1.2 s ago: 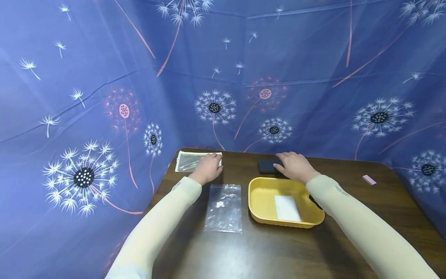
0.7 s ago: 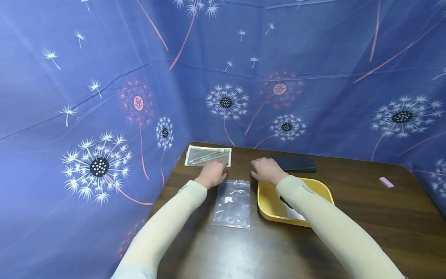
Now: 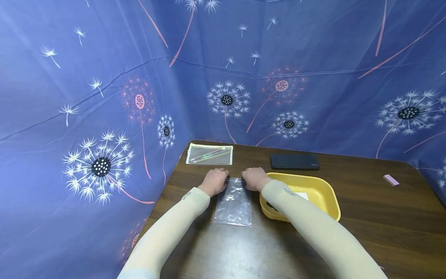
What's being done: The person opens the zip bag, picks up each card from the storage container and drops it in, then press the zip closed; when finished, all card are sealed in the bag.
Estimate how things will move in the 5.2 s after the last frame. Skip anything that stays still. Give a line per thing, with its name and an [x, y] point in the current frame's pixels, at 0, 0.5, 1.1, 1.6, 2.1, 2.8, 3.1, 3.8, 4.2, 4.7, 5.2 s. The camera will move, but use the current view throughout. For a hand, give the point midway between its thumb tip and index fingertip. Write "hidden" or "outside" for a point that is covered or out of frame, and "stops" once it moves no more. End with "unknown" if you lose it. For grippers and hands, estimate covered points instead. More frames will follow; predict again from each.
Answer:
clear plastic zip bag: [233, 202] [233, 204] [235, 195] [240, 182] [248, 177] [251, 178] [252, 178] [256, 172] [254, 171] [256, 172] [256, 175]
left hand: [230, 182] [231, 181] [236, 170] [243, 158] [245, 156] [257, 171] [257, 171] [257, 171] [259, 173] [259, 176] [252, 176]
right hand: [252, 184] [252, 185] [251, 177] [258, 169] [262, 171] [262, 175] [262, 175] [260, 169] [260, 170] [261, 174] [264, 176]

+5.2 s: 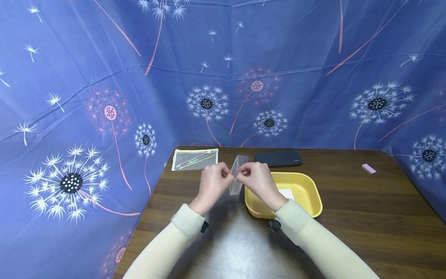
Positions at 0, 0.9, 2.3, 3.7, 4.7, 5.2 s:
clear plastic zip bag: [237, 175] [234, 175] [233, 180] [238, 183] [238, 189] [238, 189]
left hand: [233, 177] [225, 174] [221, 170] [229, 182] stops
right hand: [244, 175] [251, 178] [252, 186] [257, 181] [276, 177] [289, 179]

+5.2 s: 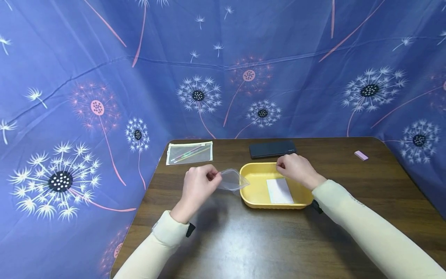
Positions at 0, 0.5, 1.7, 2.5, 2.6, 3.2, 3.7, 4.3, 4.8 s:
white card: [279, 191] [279, 191] [281, 189] [277, 181] [274, 177] [249, 156] [239, 166] [233, 172] [231, 173]
right hand: [283, 170] [284, 182] [283, 182] [289, 174] [286, 171] [271, 153] [262, 163] [249, 172] [241, 172]

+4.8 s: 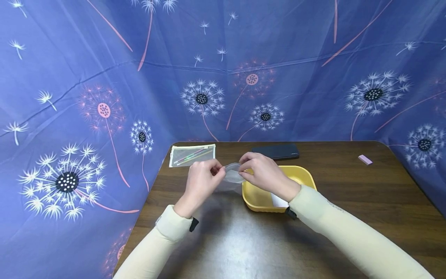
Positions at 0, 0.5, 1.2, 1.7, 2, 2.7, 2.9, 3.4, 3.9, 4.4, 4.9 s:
white card: [279, 201] [279, 201] [279, 201] [279, 201] [279, 201] [279, 201] [279, 201] [279, 201] [285, 189] [287, 185] [284, 180]
right hand: [243, 174] [241, 176] [241, 175] [255, 169] [268, 169] [284, 182] [286, 187] [287, 193] [288, 189] [293, 183] [292, 183]

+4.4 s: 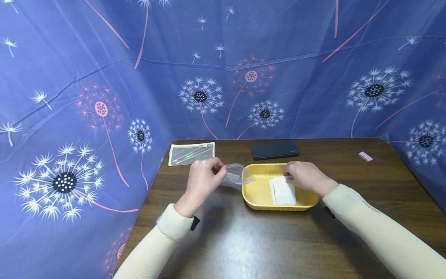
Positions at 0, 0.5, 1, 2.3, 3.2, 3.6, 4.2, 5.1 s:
white card: [284, 190] [279, 189] [266, 172] [242, 178] [238, 177] [238, 177] [237, 177] hidden
right hand: [293, 181] [292, 181] [283, 164] [259, 173] [246, 177] [244, 177] [244, 175] [258, 164]

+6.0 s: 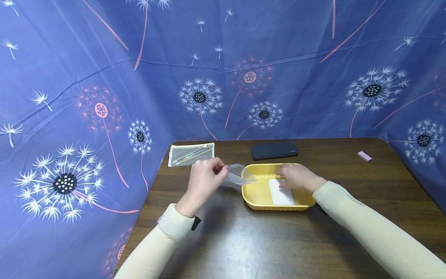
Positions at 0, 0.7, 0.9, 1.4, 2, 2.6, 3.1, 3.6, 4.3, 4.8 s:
white card: [282, 192] [282, 192] [282, 192] [281, 190] [281, 192] [277, 182] [260, 152] [247, 154] [238, 171] [238, 173]
right hand: [284, 183] [286, 190] [286, 189] [288, 184] [293, 184] [289, 175] [283, 156] [274, 161] [261, 176] [253, 178]

